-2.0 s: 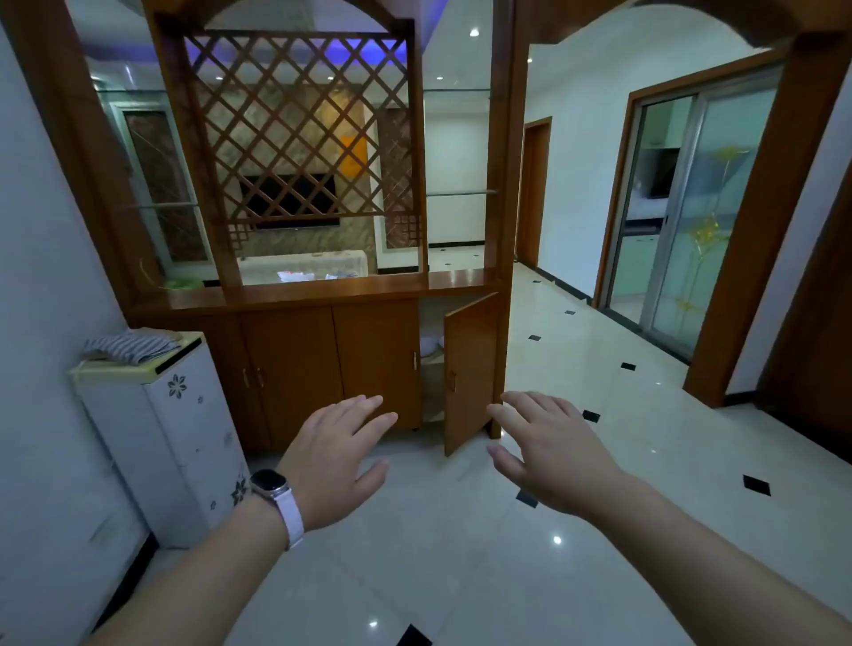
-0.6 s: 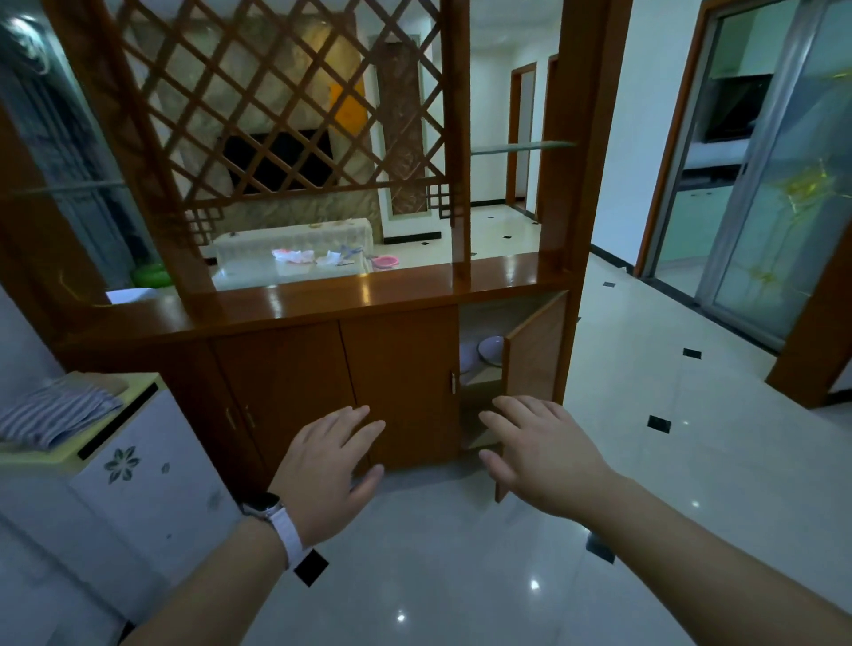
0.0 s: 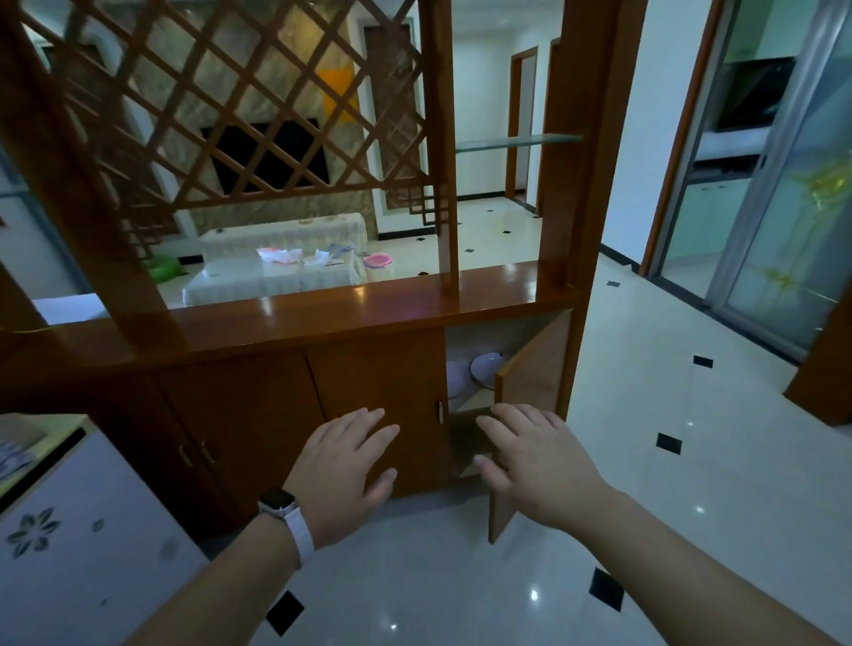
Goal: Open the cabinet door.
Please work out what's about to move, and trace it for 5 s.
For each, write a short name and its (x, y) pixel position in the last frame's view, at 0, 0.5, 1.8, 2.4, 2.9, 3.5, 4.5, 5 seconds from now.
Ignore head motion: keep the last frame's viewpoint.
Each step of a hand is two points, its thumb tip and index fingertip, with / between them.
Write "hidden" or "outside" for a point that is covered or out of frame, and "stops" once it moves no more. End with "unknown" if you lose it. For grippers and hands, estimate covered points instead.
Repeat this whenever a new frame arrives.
brown wooden cabinet door: (383, 400) (383, 400) (383, 400) (404, 410) (394, 409) (370, 416) (315, 437) (311, 422)
left hand: (391, 472)/(391, 436) (380, 385)/(383, 363) (414, 327)/(412, 315) (412, 339)/(411, 318) (406, 366)/(410, 352) (396, 388)/(396, 381) (291, 442)/(293, 421) (316, 424)/(316, 402)
right hand: (473, 452)/(472, 414) (435, 368)/(440, 352) (440, 339)/(444, 341) (437, 341)/(436, 342) (440, 360)/(442, 361) (414, 403)/(411, 399) (302, 448)/(294, 417) (353, 418)/(350, 401)

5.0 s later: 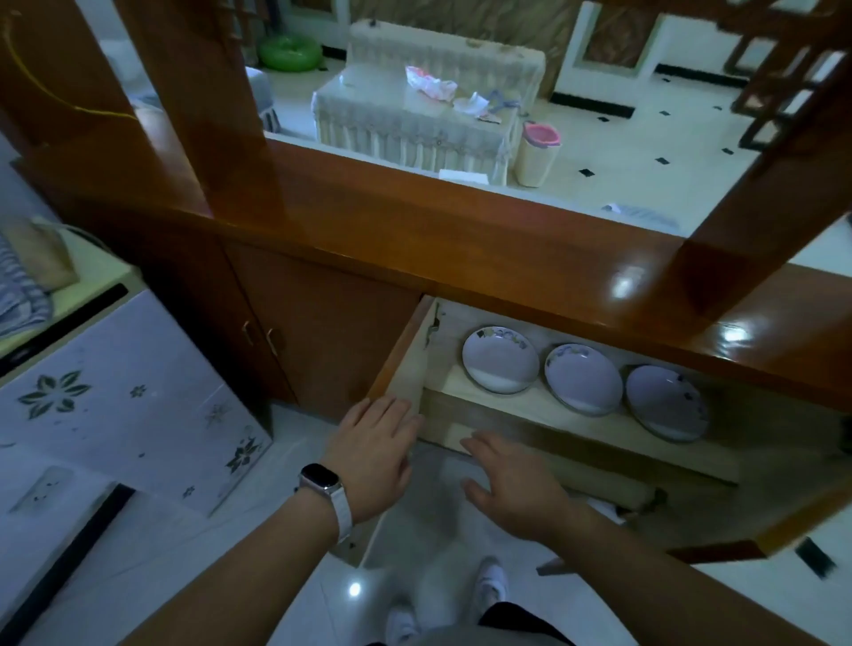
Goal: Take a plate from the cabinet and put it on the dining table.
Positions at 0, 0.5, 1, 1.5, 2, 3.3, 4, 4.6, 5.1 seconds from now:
white plate with cartoon rim: (501, 360) (501, 360) (501, 360) (501, 360) (504, 360) (503, 362) (510, 368) (558, 410) (733, 515)
left hand: (401, 474)/(414, 427) (479, 432)/(479, 412) (487, 404)/(484, 381) (480, 392)/(472, 376) (483, 375)/(483, 369) (479, 373)/(477, 367) (486, 386)/(470, 364) (503, 428)/(508, 390) (642, 511)/(657, 452)
right hand: (461, 479)/(463, 433) (538, 442)/(541, 421) (536, 418)/(544, 409) (527, 406)/(539, 399) (518, 387)/(526, 388) (528, 387)/(534, 374) (538, 397)/(547, 382) (601, 458)/(609, 421) (794, 604)/(829, 558)

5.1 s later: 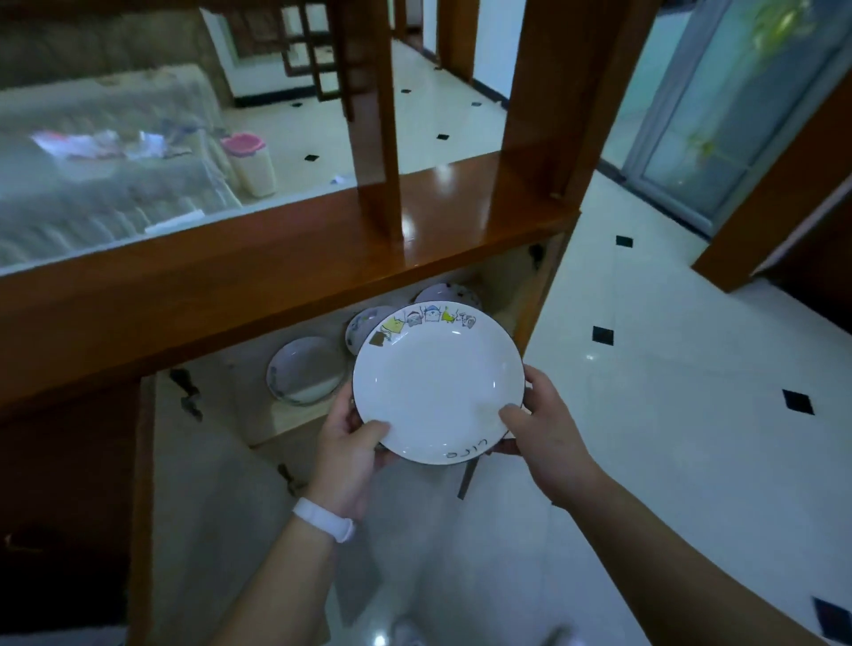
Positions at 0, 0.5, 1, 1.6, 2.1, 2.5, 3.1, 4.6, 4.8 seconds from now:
white plate with cartoon rim: (438, 382) (799, 408) outside outside hidden hidden hidden hidden hidden
left hand: (393, 426)/(380, 375) (709, 436)/(705, 370) outside outside outside unknown
right hand: (504, 408)/(503, 363) outside outside outside unknown

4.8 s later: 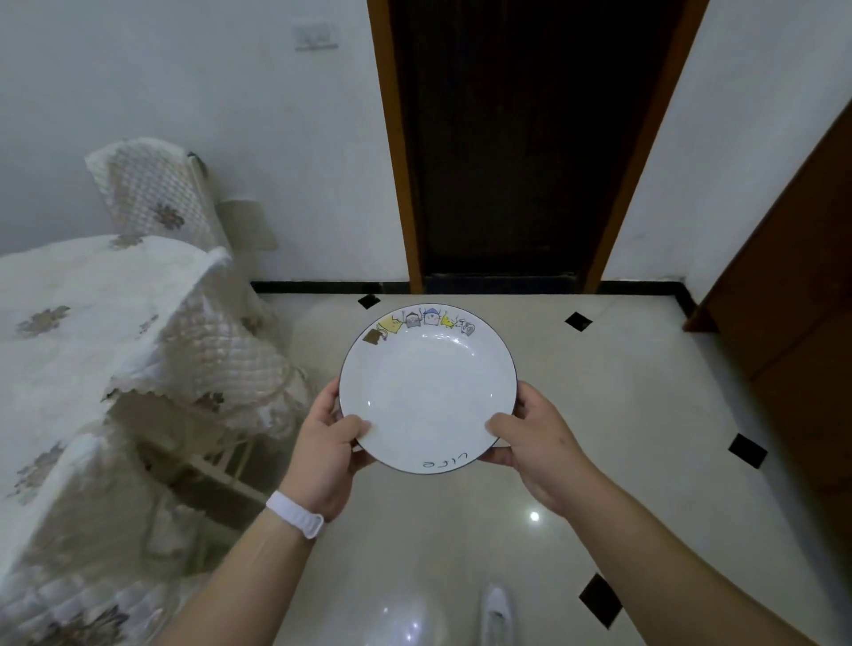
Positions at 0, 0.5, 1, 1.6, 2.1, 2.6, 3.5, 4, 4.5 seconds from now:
white plate with cartoon rim: (427, 388) (460, 299) (401, 225) (335, 186) (334, 144) (328, 119) (229, 109) (186, 114) (141, 116)
left hand: (366, 431)/(367, 377) (409, 329)/(406, 282) (364, 250)/(360, 215) (307, 208)/(301, 181) (315, 161)/(307, 141) (312, 137)/(298, 119) (219, 125)/(204, 112) (180, 131)/(159, 122) (145, 130)/(119, 124)
right hand: (492, 428)/(478, 389) (513, 333)/(499, 304) (444, 245)/(430, 225) (372, 197)/(360, 180) (368, 151)/(355, 141) (359, 125)/(346, 116) (259, 109)/(246, 104) (216, 112)/(202, 111) (168, 118)/(152, 116)

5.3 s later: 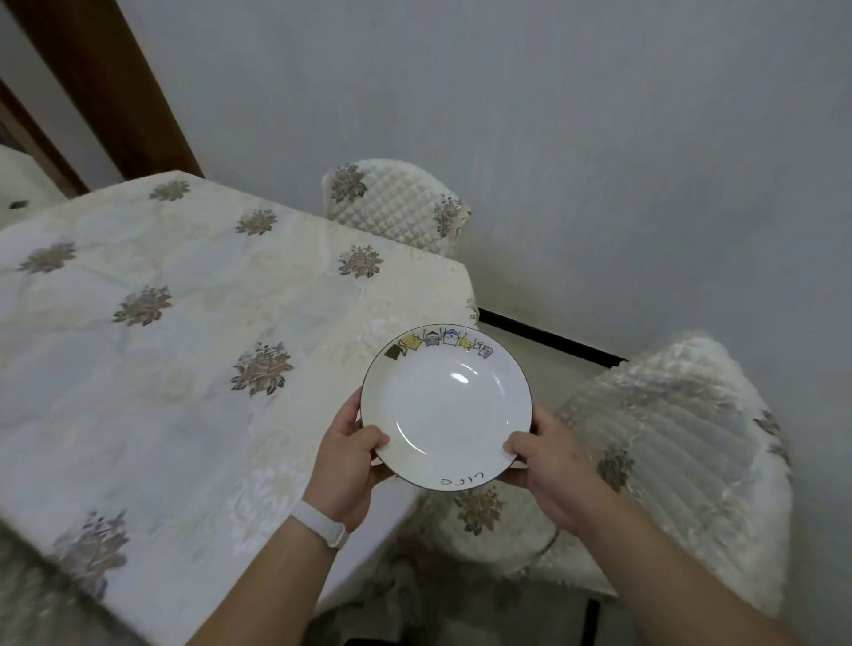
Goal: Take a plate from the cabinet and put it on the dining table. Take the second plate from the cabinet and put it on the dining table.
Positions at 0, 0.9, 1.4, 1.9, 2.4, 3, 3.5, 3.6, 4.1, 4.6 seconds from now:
white plate with cartoon rim: (446, 406) (372, 379) (365, 386) (366, 388) (363, 379) (363, 379) (363, 379) (363, 379) hidden hidden
left hand: (384, 441)/(383, 385) (326, 397)/(322, 362) (326, 402)/(321, 368) (324, 407)/(321, 389) (289, 385)/(287, 375) (211, 482)/(196, 471) outside outside unknown
right hand: (507, 450)/(492, 410) (410, 386)/(401, 367) (408, 387)/(396, 368) (407, 377)/(403, 367) (378, 339)/(382, 337) (263, 429)/(264, 413) outside outside outside outside

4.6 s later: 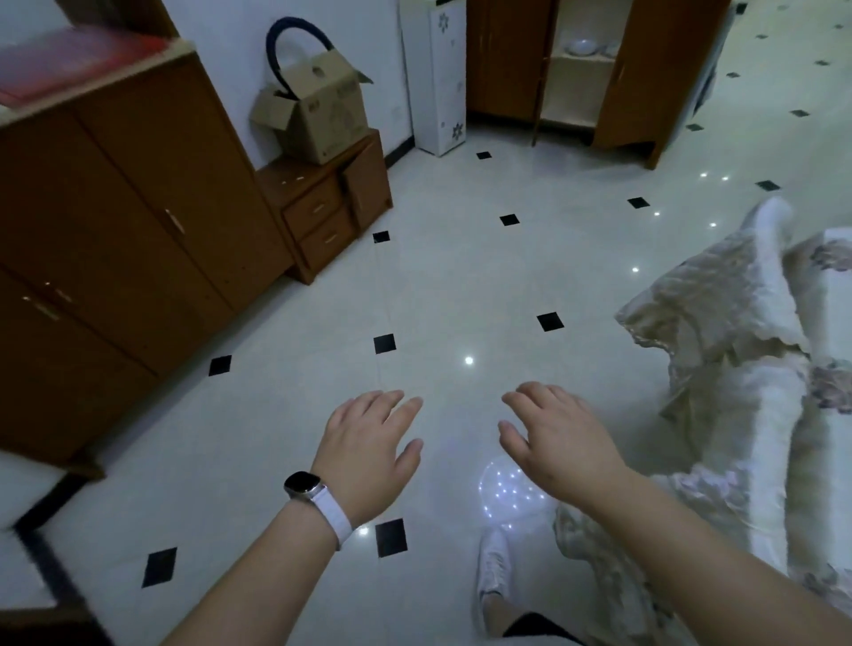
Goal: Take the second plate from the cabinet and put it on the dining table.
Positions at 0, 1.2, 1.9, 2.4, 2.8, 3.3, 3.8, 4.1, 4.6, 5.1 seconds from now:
left hand: (414, 442)/(412, 409) (368, 186)/(375, 176) (395, 134)/(401, 131) (470, 88)/(472, 84) (502, 64)/(505, 61) (513, 38)/(517, 36) (521, 26)/(525, 26) (530, 25)/(533, 26) outside outside
right hand: (507, 424)/(513, 411) (416, 180)/(430, 189) (433, 120)/(444, 129) (509, 75)/(517, 85) (533, 62)/(541, 70) (540, 30)/(549, 37) (543, 17)/(552, 23) (554, 17)/(561, 24) outside/(581, 0) outside

